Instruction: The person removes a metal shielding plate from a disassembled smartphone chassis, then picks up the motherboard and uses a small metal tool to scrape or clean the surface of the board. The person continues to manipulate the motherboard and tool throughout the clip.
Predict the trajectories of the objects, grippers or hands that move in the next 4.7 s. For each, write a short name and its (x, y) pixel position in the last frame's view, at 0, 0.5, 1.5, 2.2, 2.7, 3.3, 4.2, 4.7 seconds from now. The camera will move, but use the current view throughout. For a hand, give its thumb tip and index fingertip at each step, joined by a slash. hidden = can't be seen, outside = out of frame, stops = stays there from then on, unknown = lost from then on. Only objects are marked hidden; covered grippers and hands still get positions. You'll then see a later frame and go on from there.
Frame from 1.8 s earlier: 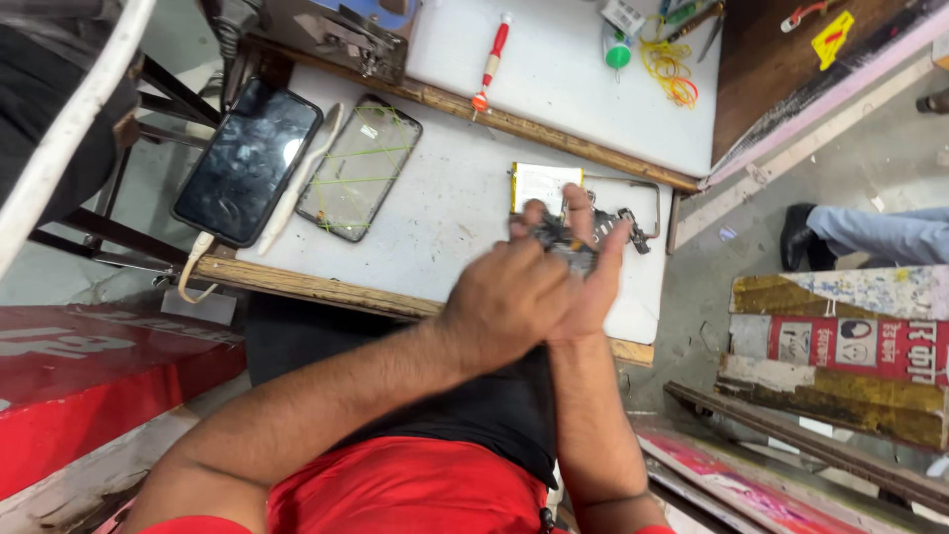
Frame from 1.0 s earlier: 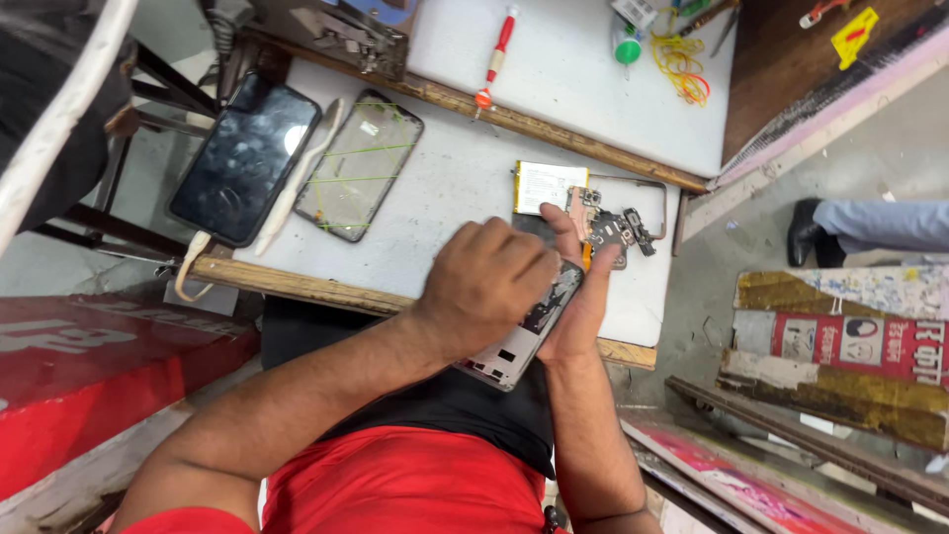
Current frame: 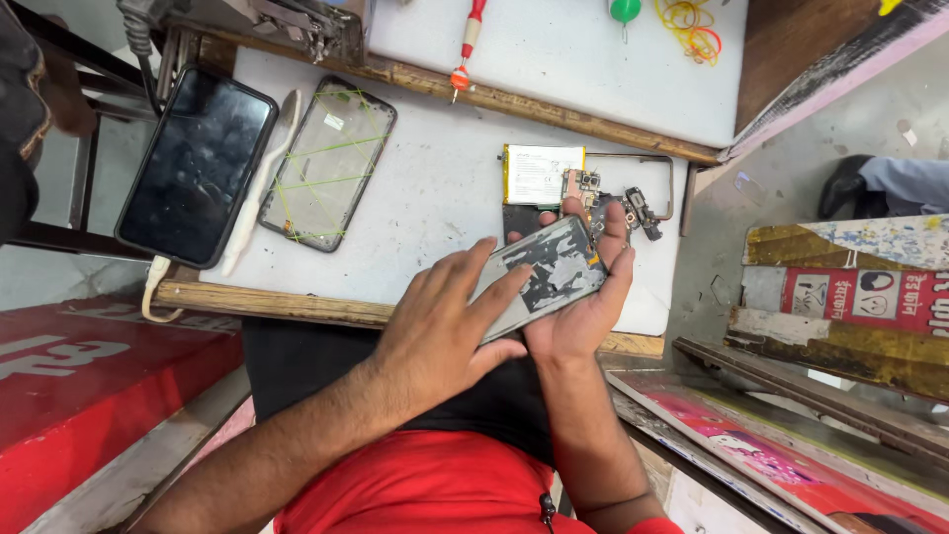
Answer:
grey smartphone chassis with peeling black film: (526, 282) (488, 273) (492, 269) stops
phone motherboard with copper shielding: (581, 193) (581, 193) (581, 193) (583, 203) (517, 181) (536, 263) (538, 266) (559, 282)
left hand: (513, 350)/(523, 260) (458, 312)/(498, 254) (591, 415)/(630, 336) (558, 231)/(622, 169) (499, 216)/(549, 127) (541, 307)/(541, 232) (538, 312)/(503, 216) (479, 303)/(498, 243)
right hand: (631, 252)/(610, 206) (751, 345)/(751, 332) (418, 371)/(414, 330) (487, 322)/(487, 295) (701, 316)/(704, 301) (565, 274)/(569, 238) (560, 303)/(564, 268) (581, 281)/(579, 290)

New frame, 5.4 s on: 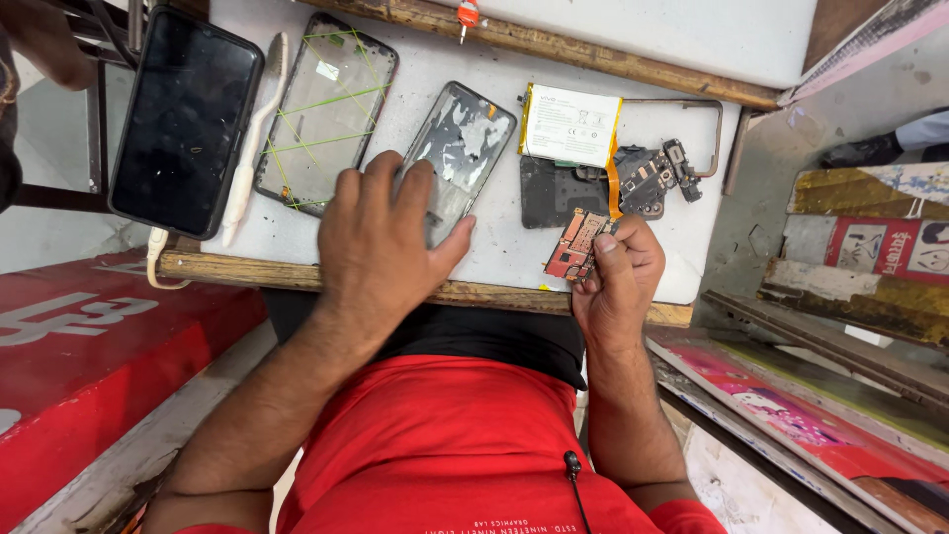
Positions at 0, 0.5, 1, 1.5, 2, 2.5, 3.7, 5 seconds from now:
grey smartphone chassis with peeling black film: (452, 162) (437, 168) (437, 168) (437, 168) (437, 168) (437, 168) (436, 149) (437, 154)
phone motherboard with copper shielding: (578, 246) (571, 243) (555, 240) (549, 239) (533, 232) (537, 236) (549, 216) (544, 223)
left hand: (462, 229)/(422, 166) (532, 268)/(530, 235) (514, 254)/(518, 238) (513, 254)/(510, 233) (494, 241)/(493, 233) (497, 247)/(498, 239) (454, 238)/(467, 193) (504, 238)/(503, 214)
right hand: (607, 236)/(606, 252) (596, 238)/(592, 247) (584, 249)/(590, 197) (593, 248)/(604, 185) (562, 252)/(549, 249) (563, 251)/(545, 257) (569, 241)/(588, 188) (565, 245)/(581, 192)

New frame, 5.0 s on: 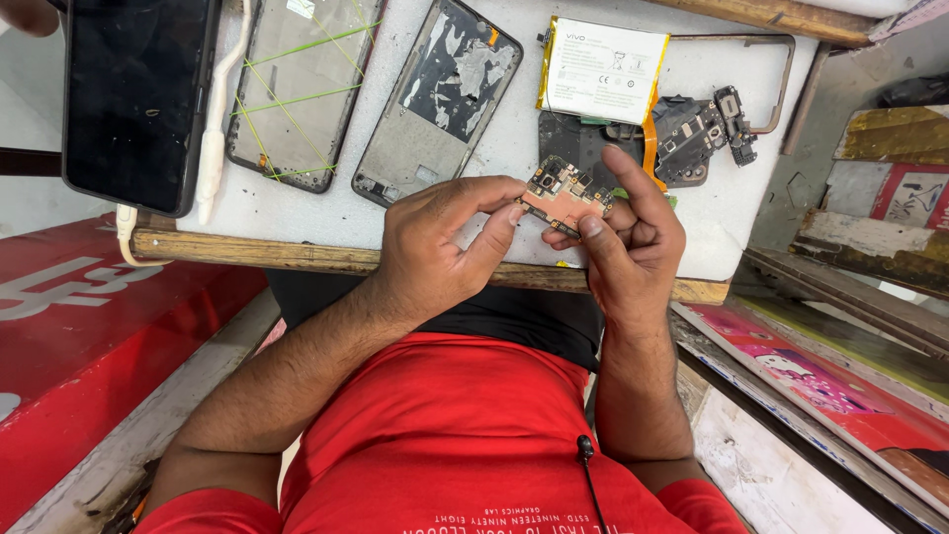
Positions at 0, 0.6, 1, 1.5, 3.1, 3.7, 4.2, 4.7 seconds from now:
phone motherboard with copper shielding: (565, 197) (565, 199) (557, 200) (573, 237) (579, 213) (582, 214) (607, 213) (671, 188)
left hand: (516, 211)/(516, 183) (516, 209)/(515, 182) (513, 210)/(511, 177) (528, 241)/(536, 227) (532, 236)/(540, 227) unknown
right hand: (588, 215)/(610, 152) (595, 214)/(591, 166) (583, 220)/(595, 152) (564, 232)/(580, 208) (601, 215)/(645, 138) (597, 211)/(620, 173) (628, 212)/(654, 158) (683, 203)/(716, 148)

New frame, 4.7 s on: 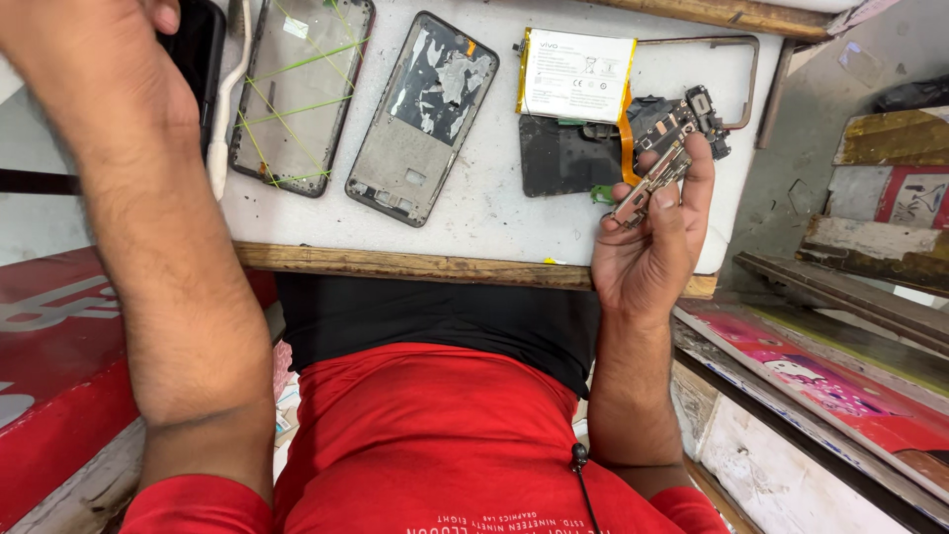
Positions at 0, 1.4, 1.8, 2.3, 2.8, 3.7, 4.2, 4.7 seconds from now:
phone motherboard with copper shielding: (652, 181) (595, 207) (603, 202) (597, 203) (596, 205) (623, 203) (591, 191) (589, 198)
left hand: outside (543, 224)/(550, 188) (555, 217)/(558, 195) (554, 210)/(554, 188) (554, 213)/(553, 201) (547, 223)/(542, 206) (546, 216)/(551, 187) (544, 221)/(550, 192)
right hand: (662, 192)/(694, 142) (587, 224)/(615, 166) (581, 220)/(623, 173) (574, 222)/(623, 182) (576, 221)/(611, 181) (625, 210)/(647, 169) (593, 199)/(608, 149) (592, 204)/(597, 176)

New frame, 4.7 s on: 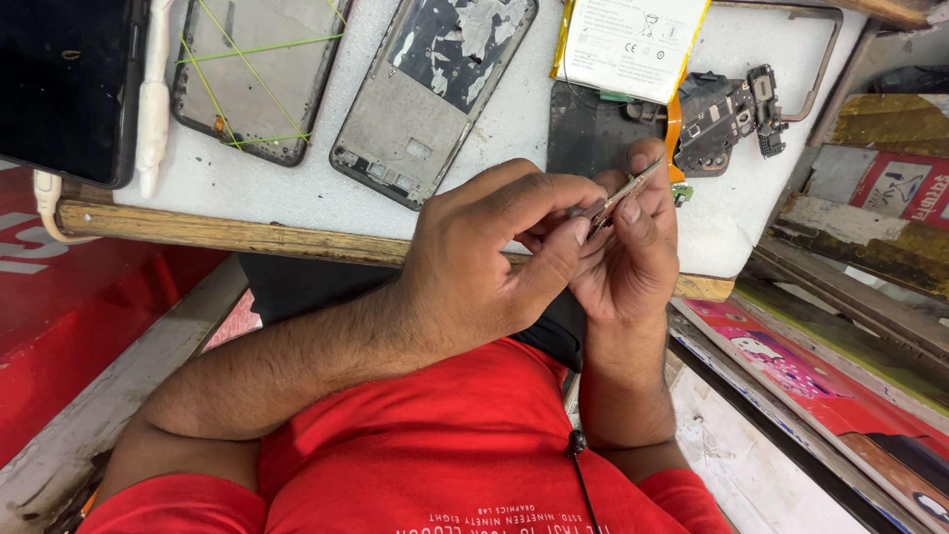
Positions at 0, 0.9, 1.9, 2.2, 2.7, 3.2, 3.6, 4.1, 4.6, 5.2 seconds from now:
phone motherboard with copper shielding: (623, 194) (621, 218) (607, 217) (616, 224) (620, 221) (621, 216) (631, 215) (628, 209) stops
small metal tool: (581, 212) (569, 208) (545, 219) (564, 220) (573, 213) (568, 211) (572, 207) (577, 202) (579, 199) (581, 192)
left hand: (578, 228)/(589, 194) (554, 213)/(563, 184) (551, 225)/(554, 204) (551, 224)/(565, 194) (543, 219)/(572, 193) (551, 215)/(569, 191) (559, 223)/(581, 199) (562, 209)/(573, 182) (566, 209)/(576, 184) (569, 201)/(580, 173)
right hand: (628, 205)/(634, 168) (611, 219)/(637, 206) (595, 228)/(621, 207) (596, 226)/(627, 209) (598, 221)/(630, 207) (595, 215)/(639, 196) (588, 209)/(640, 202) (596, 206)/(642, 196) stops

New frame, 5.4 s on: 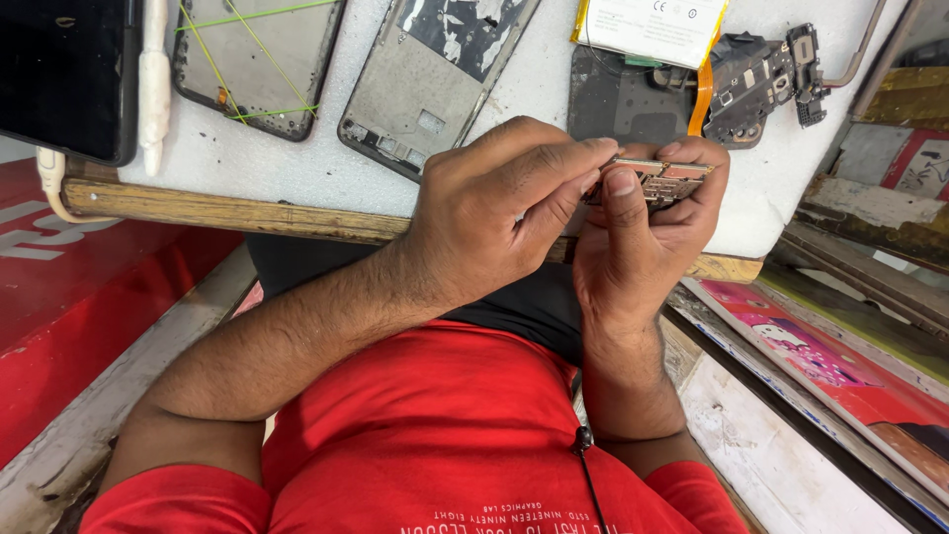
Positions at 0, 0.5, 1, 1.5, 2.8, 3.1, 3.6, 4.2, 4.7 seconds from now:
left hand: (590, 174)/(603, 143) (589, 171)/(602, 143) (591, 171)/(603, 141) (588, 164)/(600, 141) (581, 163)/(591, 139) (579, 163)/(591, 139) (578, 161)/(587, 138) stops

